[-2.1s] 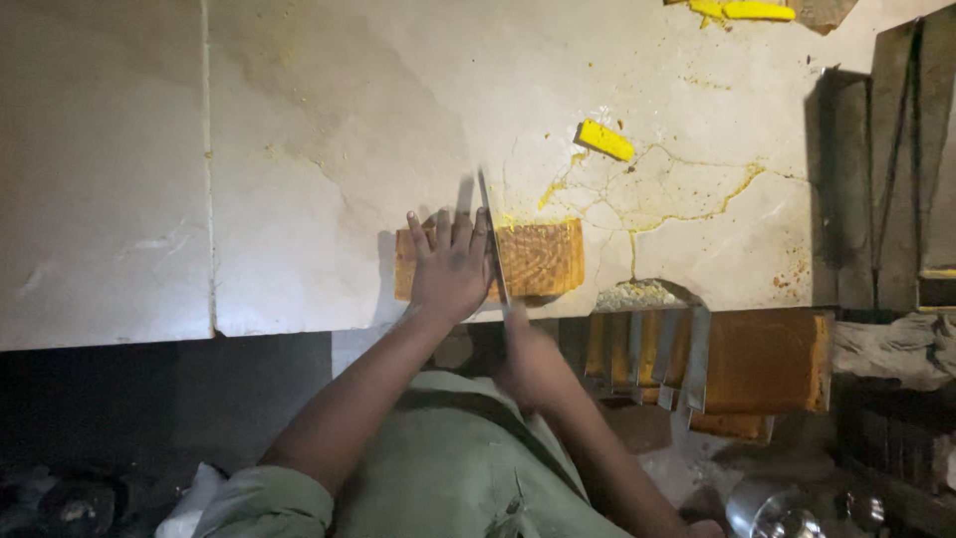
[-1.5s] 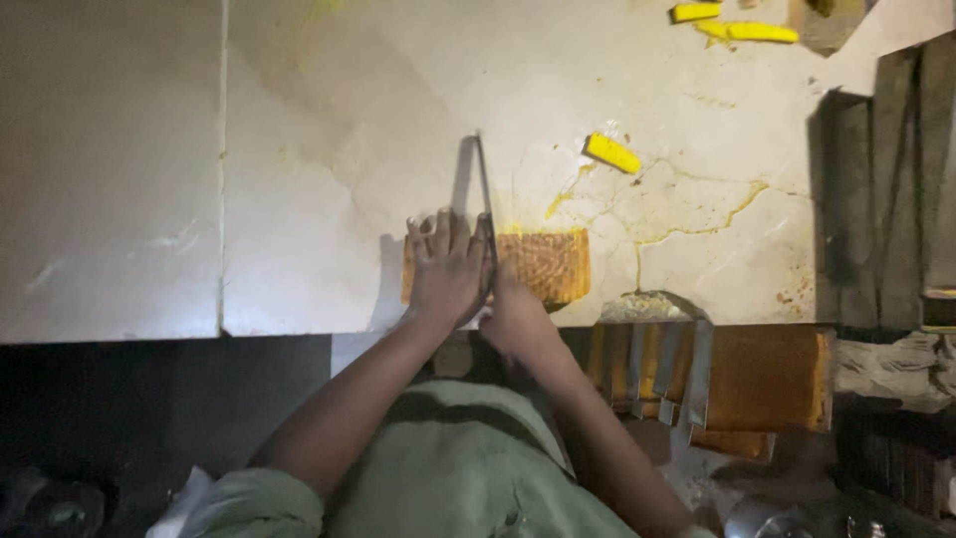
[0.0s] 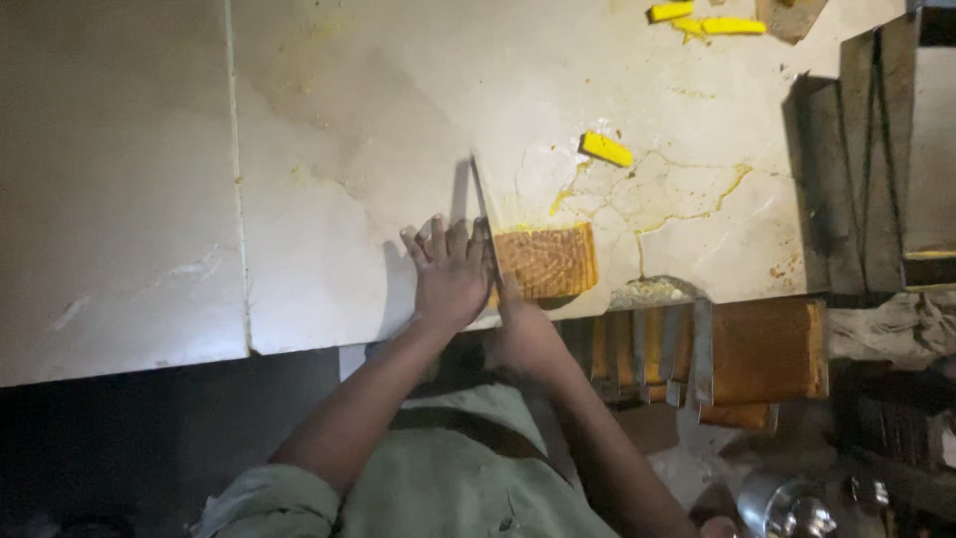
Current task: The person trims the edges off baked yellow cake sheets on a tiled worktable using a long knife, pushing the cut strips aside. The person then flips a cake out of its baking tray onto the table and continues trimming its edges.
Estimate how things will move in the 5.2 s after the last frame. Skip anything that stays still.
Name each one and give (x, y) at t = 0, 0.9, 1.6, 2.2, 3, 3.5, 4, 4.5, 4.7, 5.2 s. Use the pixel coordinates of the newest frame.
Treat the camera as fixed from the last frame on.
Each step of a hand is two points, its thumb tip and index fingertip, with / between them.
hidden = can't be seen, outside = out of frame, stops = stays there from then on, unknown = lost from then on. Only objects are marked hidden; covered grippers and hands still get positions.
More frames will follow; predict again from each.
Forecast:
long knife with wooden handle: (490, 247) (510, 336) (503, 339) (497, 330) (488, 335) (459, 266) (448, 230) (456, 292) (442, 233) (449, 295)
left hand: (485, 265)/(473, 222) (479, 272)/(466, 225) (474, 271)/(458, 226) (463, 269)/(451, 225) (457, 271)/(445, 224) (448, 269)/(438, 222) (443, 266)/(433, 217) (440, 269)/(427, 221) stops
right hand: (496, 336)/(506, 284) (523, 426)/(532, 377) (508, 431)/(517, 370) (496, 425)/(512, 357) (495, 416)/(502, 379) (458, 338)/(471, 324) (449, 325)/(464, 283) (468, 374)/(480, 324) (441, 328)/(460, 274) (458, 376)/(471, 332)

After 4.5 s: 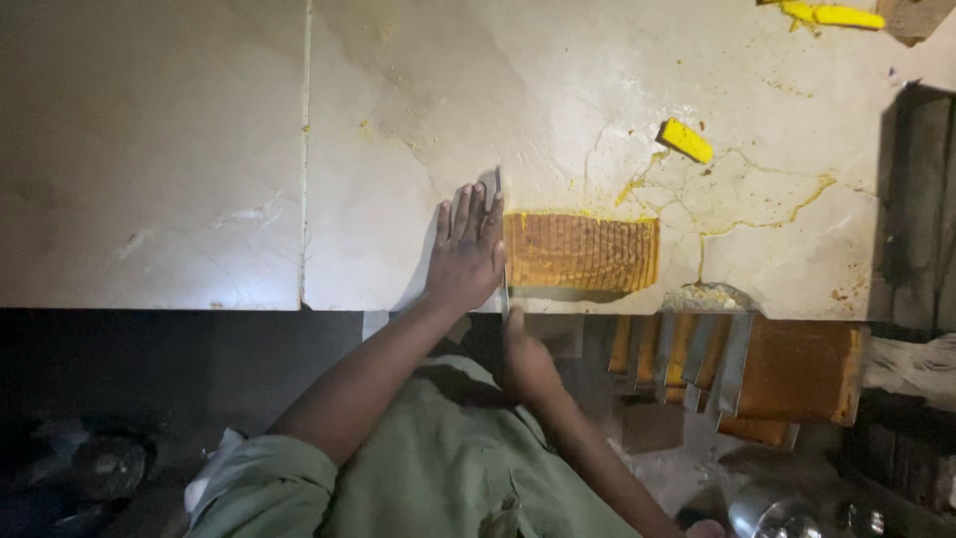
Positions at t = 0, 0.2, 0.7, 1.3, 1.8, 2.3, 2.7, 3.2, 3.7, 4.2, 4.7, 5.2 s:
long knife with wooden handle: (505, 269) (503, 207) (499, 272) (489, 227) (480, 252) (662, 268) (705, 205) (610, 171) outside (204, 59) (539, 212) (685, 206)
sliced brown-topped cake block: (565, 251) (565, 251) (565, 251) (565, 251) (565, 251) (565, 251) (565, 251) (521, 232) (82, 37) outside hidden hidden
thin cake end slice with crust: hidden hidden hidden hidden hidden (425, 223) (516, 26) outside stops
left hand: (498, 245)/(493, 194) (493, 240)/(492, 190) (492, 246)/(487, 193) (479, 241)/(473, 193) (472, 241)/(461, 196) (472, 239)/(445, 211) (553, 133)/(547, 77) (457, 290)/(426, 240) (125, 124)/(41, 110) (154, 148)/(70, 135) (281, 153)/(249, 103) (557, 193)/(536, 154)
right hand: (507, 353)/(525, 305) (488, 305)/(514, 253) (498, 354)/(516, 312) (483, 329)/(505, 287) (475, 336)/(493, 311) (632, 339)/(649, 318) (695, 261)/(706, 251) (600, 243)/(606, 231) (269, 91)/(267, 59) (279, 114)/(279, 87) (613, 262)/(610, 245) (747, 237)/(741, 217)

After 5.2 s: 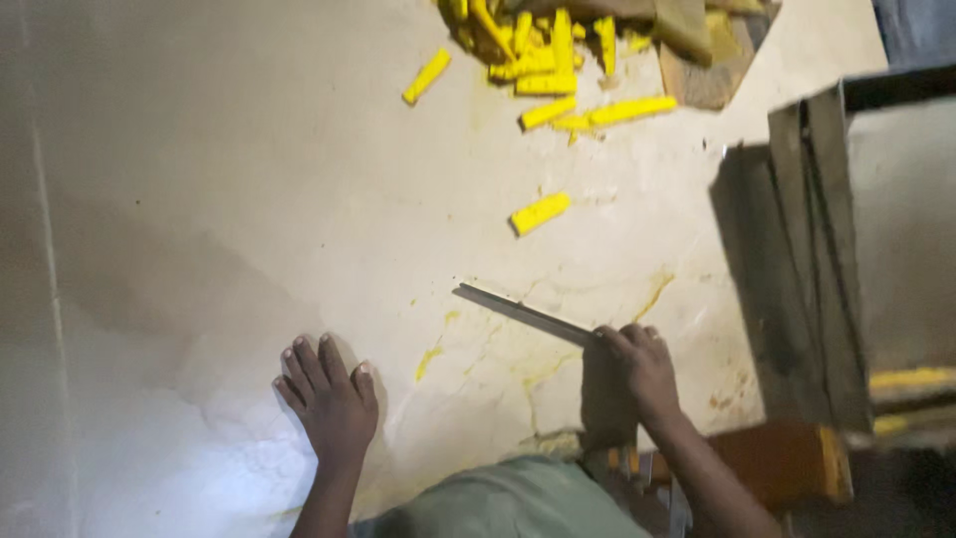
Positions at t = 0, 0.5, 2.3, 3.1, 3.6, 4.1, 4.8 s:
long knife with wooden handle: (545, 321) (492, 71) (646, 272) stops
short yellow cake strip: (539, 214) (522, 38) hidden hidden hidden hidden hidden
thin cake end slice with crust: (427, 75) (407, 25) hidden hidden hidden hidden hidden
metal baking tray: hidden hidden hidden hidden hidden outside (498, 470)
left hand: (365, 368)/(325, 337) (346, 370)/(300, 341) (563, 378)/(555, 331) (555, 389)/(541, 342) (559, 389)/(542, 341) (586, 418)/(585, 371) outside
right hand: (611, 352)/(599, 329) (561, 79)/(555, 69) outside (898, 385)/(924, 385) (680, 442)/(683, 441) outside (713, 421)/(714, 402)

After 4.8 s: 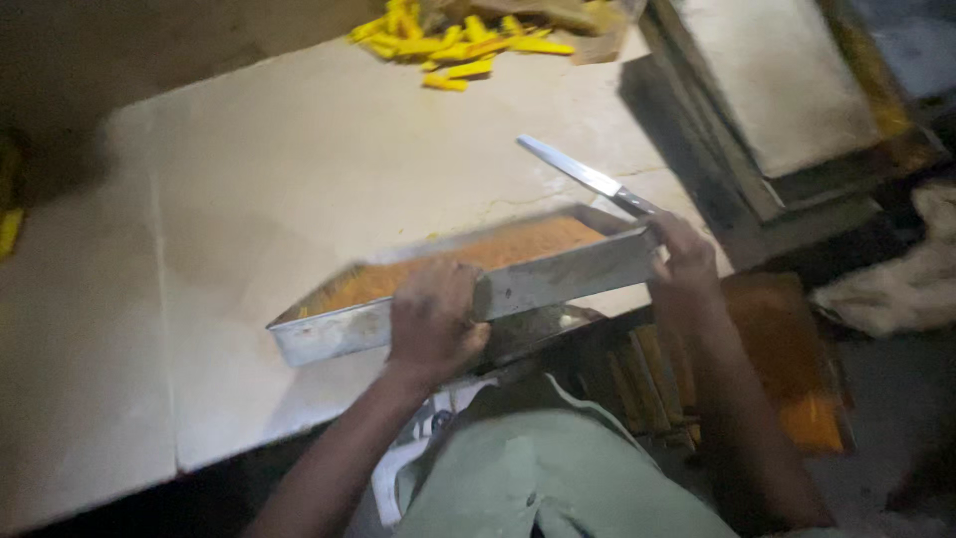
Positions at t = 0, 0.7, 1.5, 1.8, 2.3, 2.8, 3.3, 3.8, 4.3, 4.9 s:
metal baking tray: (471, 287) (422, 278) (414, 296) (417, 310) (427, 286) (428, 279) (431, 278) (420, 280) (404, 260) (431, 286)
whole baked cake sheet: (456, 266) (422, 278) (414, 296) (420, 310) (428, 287) (428, 283) (431, 281) (421, 283) (402, 262) (429, 289)
long thin dark metal blade: hidden hidden hidden hidden (636, 169) (410, 223) (486, 141) (510, 158) (547, 213) (656, 266)
left hand: (476, 326)/(471, 284) (481, 345)/(451, 321) (328, 314)/(315, 308) (316, 312)/(296, 307) (322, 299)/(311, 301) (339, 274)/(318, 261) (332, 271)/(314, 264) (336, 286)/(311, 260) (328, 266)/(332, 249) (342, 296)/(325, 278)
right hand: (644, 245)/(647, 238) (537, 311)/(534, 300) (527, 282)/(532, 264) (680, 201)/(687, 184) (636, 182)/(629, 190) (453, 222)/(407, 215) (439, 196)/(408, 211) (489, 185)/(471, 181) (544, 223)/(546, 206) (595, 295)/(576, 295)

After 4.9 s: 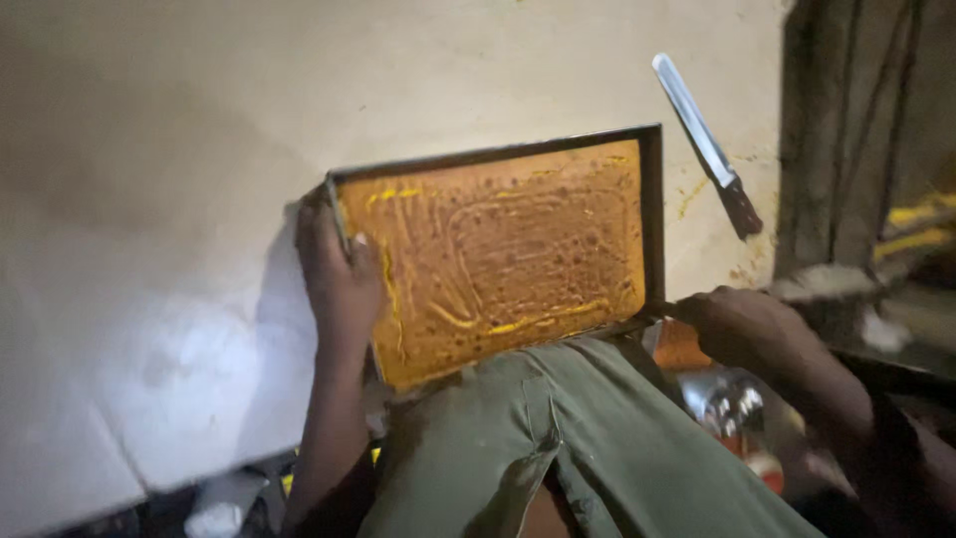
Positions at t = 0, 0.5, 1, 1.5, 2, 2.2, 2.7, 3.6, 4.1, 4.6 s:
metal baking tray: (500, 257) (507, 229) (501, 233) (513, 243) (518, 269) (518, 264) (521, 268) (506, 258) (515, 261) (447, 218)
whole baked cake sheet: (497, 260) (509, 248) (510, 252) (515, 261) (507, 289) (501, 282) (510, 286) (525, 277) hidden hidden
long thin dark metal blade: (792, 335) (580, 339) (687, 329) (542, 316) (428, 339) (439, 350) (530, 505) hidden hidden hidden
left hand: (359, 241)/(325, 204) (345, 274)/(310, 260) (353, 277)/(324, 269) (377, 307)/(356, 301) (346, 202)/(346, 189) (363, 211)/(357, 205) (362, 209)/(355, 201) (331, 231)/(310, 235) (302, 383)/(249, 372) (262, 278)/(248, 246)
right hand: (697, 323)/(664, 304) (475, 388)/(435, 375) (610, 350)/(586, 329) (565, 344)/(535, 299) (396, 312)/(368, 252) (395, 308)/(376, 257) (441, 459)/(419, 404) (626, 138)/(636, 136) (686, 230)/(682, 210) (585, 217)/(588, 215)

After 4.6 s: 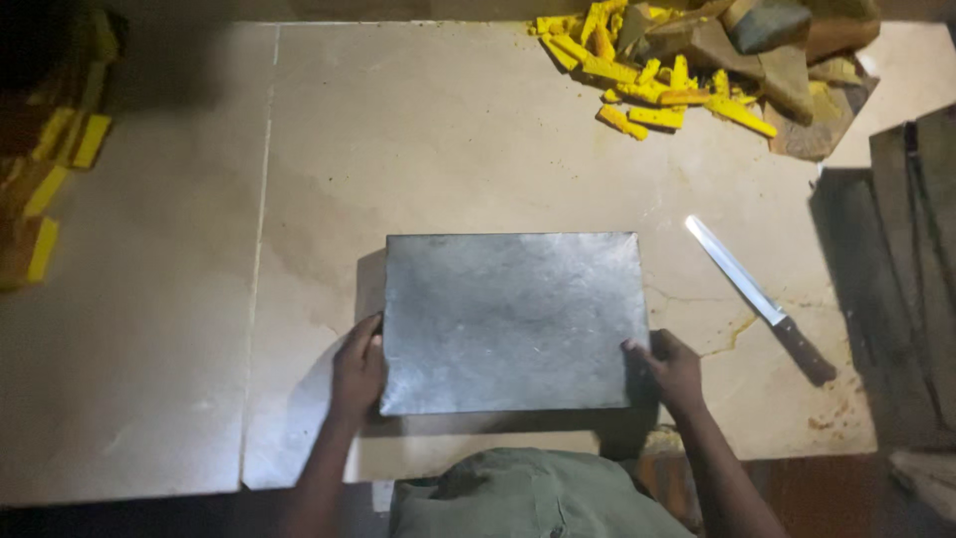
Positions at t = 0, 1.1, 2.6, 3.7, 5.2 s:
metal baking tray: (514, 323) (515, 260) outside hidden hidden
greasy newspaper liner: hidden hidden (508, 315) (516, 310) (505, 355)
left hand: (377, 337)/(376, 316) (376, 304)/(368, 263) (642, 398)/(636, 372) (404, 253)/(399, 248) (421, 352)/(407, 340)
right hand: (636, 345)/(642, 347) (673, 311)/(678, 259) outside (638, 330)/(655, 345) unknown

